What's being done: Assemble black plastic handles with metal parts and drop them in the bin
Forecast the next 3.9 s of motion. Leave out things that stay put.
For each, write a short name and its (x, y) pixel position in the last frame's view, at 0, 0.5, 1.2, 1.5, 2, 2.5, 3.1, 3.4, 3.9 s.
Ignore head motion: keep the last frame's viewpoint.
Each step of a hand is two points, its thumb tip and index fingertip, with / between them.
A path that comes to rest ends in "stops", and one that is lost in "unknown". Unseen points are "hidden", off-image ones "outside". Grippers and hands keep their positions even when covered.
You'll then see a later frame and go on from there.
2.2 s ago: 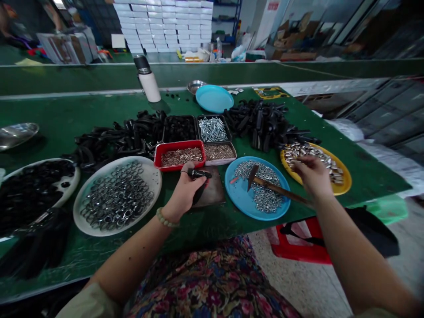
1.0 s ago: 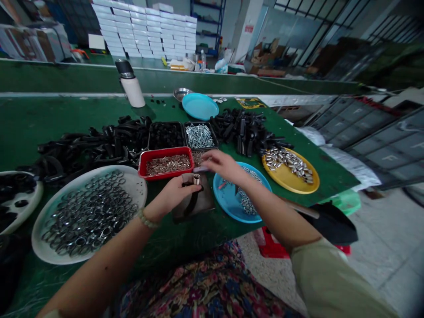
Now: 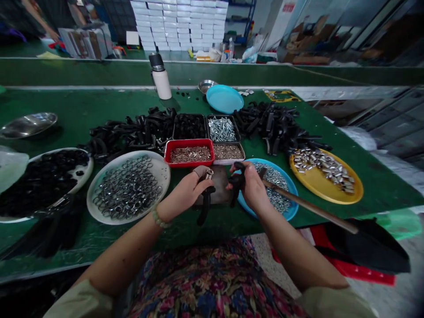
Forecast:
wooden-handled hammer: (298, 201) (298, 201) (298, 201) (298, 201) (298, 201) (298, 201) (289, 197) (255, 192) (232, 192)
black plastic handle with spring: (205, 200) (197, 205) (198, 187) (200, 188) (200, 188) (205, 189) (208, 190) stops
black plastic mating handle: (237, 183) (245, 212) (210, 183) (201, 175) (201, 175) (209, 177) (215, 176) (211, 175) (211, 178)
silver metal sleeve: (209, 175) (214, 184) (216, 177) (218, 186) (218, 186) (219, 185) (220, 183) (220, 184) hidden
left hand: (211, 180)/(212, 180) (213, 192)/(212, 189) (204, 191)/(210, 181) (198, 161)/(202, 160) (198, 145)/(201, 141) (207, 177)/(211, 165) (212, 180)/(216, 179) (205, 189)/(212, 179) (205, 189)/(209, 171)
right hand: (247, 167)/(236, 170) (214, 179)/(222, 191) (206, 154)/(207, 154) (205, 151)/(203, 151) (228, 182)/(223, 179) (222, 183)/(217, 183) (267, 185)/(269, 179) (242, 184)/(240, 179) (227, 182)/(225, 179)

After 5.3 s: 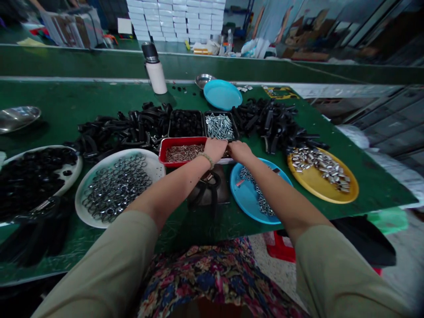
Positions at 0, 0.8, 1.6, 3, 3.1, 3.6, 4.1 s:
wooden-handled hammer: (282, 187) (282, 187) (282, 187) (282, 187) (284, 202) (236, 198) (229, 194)
left hand: (225, 145)/(224, 147) (202, 178)/(204, 176) (206, 185)/(205, 184) (205, 194)/(208, 187) (205, 195)/(208, 186) (205, 195)/(208, 187) (202, 188)/(204, 178)
right hand: (230, 150)/(229, 149) (216, 171)/(213, 171) (212, 174)/(213, 174) (239, 178)/(239, 167) (264, 184)/(268, 175) (237, 187)/(233, 173) (230, 188)/(224, 177)

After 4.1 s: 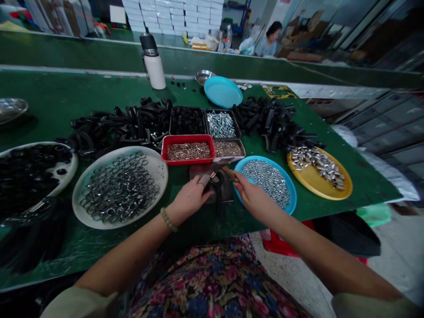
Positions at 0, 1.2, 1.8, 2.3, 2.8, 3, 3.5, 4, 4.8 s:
wooden-handled hammer: (248, 194) (258, 203) (249, 203) (252, 198) (285, 204) stops
black plastic handle with spring: (205, 186) (207, 184) (204, 188) (204, 189) (205, 187) (204, 189) (215, 193) (222, 181) (13, 230)
black plastic mating handle: (219, 193) (218, 194) (218, 195) (219, 194) (219, 194) (219, 187) (233, 197) (234, 193) (38, 225)
silver metal sleeve: (213, 176) hidden (212, 175) (214, 174) (213, 174) (207, 173) (219, 168) hidden hidden
left hand: (207, 186)/(207, 176) (215, 183)/(215, 182) (208, 196)/(210, 181) (189, 203)/(194, 189) (60, 162)/(56, 169) (66, 155)/(75, 154) (196, 183)/(195, 178) (198, 199)/(203, 190) outside
right hand: (236, 186)/(229, 175) (251, 189)/(246, 180) (241, 196)/(237, 182) (243, 196)/(240, 184) (221, 200)/(231, 200) (213, 193)/(221, 193) (231, 192)/(226, 193) (226, 199)/(223, 185) (219, 129)/(220, 133)

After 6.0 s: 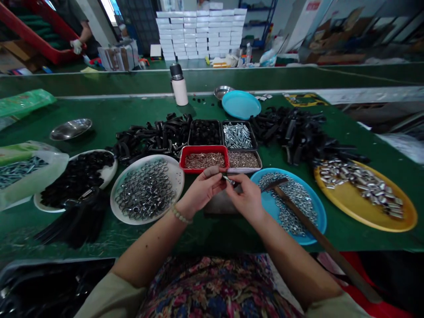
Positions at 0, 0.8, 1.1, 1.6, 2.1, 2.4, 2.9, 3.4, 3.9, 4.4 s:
silver bolt: (226, 178) (209, 197) (213, 191) (249, 200) (323, 224) (312, 214) (292, 212) (253, 211) (242, 201) (242, 199)
small black knob: (222, 179) (208, 199) (217, 200) (253, 213) (324, 230) (316, 224) (295, 224) (259, 220) (251, 208) (251, 206)
metal coil spring: hidden hidden (158, 167) (240, 193) (255, 197) (263, 199) (275, 202) (251, 205) (237, 196) (236, 197)
left hand: (222, 175)/(222, 170) (205, 196)/(206, 190) (168, 167)/(167, 168) (249, 206)/(246, 189) (286, 211)/(294, 207) (283, 216)/(282, 215) (277, 206)/(278, 207) (253, 205)/(249, 197) (237, 201)/(237, 194) (233, 198)/(235, 201)
right hand: (228, 183)/(226, 180) (215, 200)/(215, 194) (220, 200)/(221, 197) (258, 218)/(250, 206) (331, 230)/(329, 220) (318, 227)/(316, 217) (298, 228)/(296, 219) (263, 224)/(256, 215) (250, 210)/(246, 201) (250, 209)/(245, 200)

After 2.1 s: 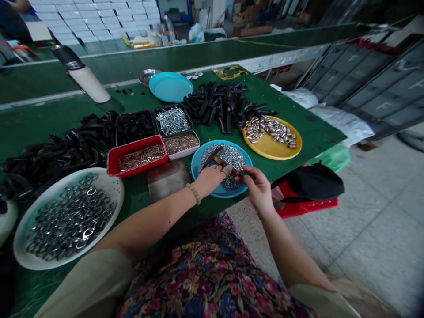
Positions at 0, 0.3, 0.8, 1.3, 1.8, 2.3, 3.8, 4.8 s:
silver bolt: (240, 174) (229, 170) (215, 174) (183, 188) (166, 184) (162, 183) (174, 178) (168, 195)
small black knob: (241, 178) (234, 176) (219, 183) (190, 194) (177, 187) (175, 185) (181, 185) (173, 200)
metal coil spring: (189, 175) (198, 173) (211, 171) (180, 184) (160, 182) (157, 183) (173, 175) (164, 192)
black plastic handle with spring: hidden hidden hidden hidden hidden hidden outside (150, 203)
left hand: (222, 175)/(228, 169) (222, 180)/(223, 179) (213, 174)/(215, 175) (178, 183)/(179, 177) (157, 187)/(158, 180) (150, 186)/(151, 188) (16, 165)/(7, 150) (163, 192)/(161, 183)
right hand: (244, 176)/(243, 169) (234, 178)/(233, 171) (221, 185)/(220, 179) (193, 196)/(186, 191) (174, 189)/(174, 182) (172, 188)/(172, 182) (182, 187)/(179, 181) (180, 203)/(168, 200)

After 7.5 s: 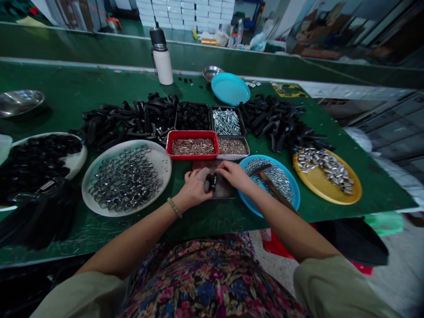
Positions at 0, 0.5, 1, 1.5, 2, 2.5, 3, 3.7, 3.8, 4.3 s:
wooden-handled hammer: (282, 199) (282, 199) (272, 197) (272, 195) (311, 202) stops
black plastic handle with spring: (210, 181) (210, 181) (211, 181) (210, 182) (213, 170) (213, 171) (208, 175) (208, 174) (211, 175) (218, 182)
silver metal sleeve: hidden hidden hidden hidden hidden (329, 158) (231, 176) (221, 170) (223, 172) (220, 168)
left hand: (211, 192)/(212, 174) (211, 192)/(212, 173) (211, 190)/(211, 175) (211, 189)/(217, 177) (209, 159)/(213, 159) (222, 170)/(208, 156) (221, 180)/(209, 159) (219, 177)/(215, 162) (221, 176)/(218, 163) (224, 175)/(220, 176)
right hand: (218, 169)/(219, 171) (215, 177)/(216, 177) (259, 182)/(257, 175) (253, 182)/(251, 175) (316, 172)/(309, 167) (325, 163)/(323, 158) (231, 178)/(229, 172) (222, 166)/(228, 171) (222, 169)/(228, 173) (273, 132)/(278, 131)

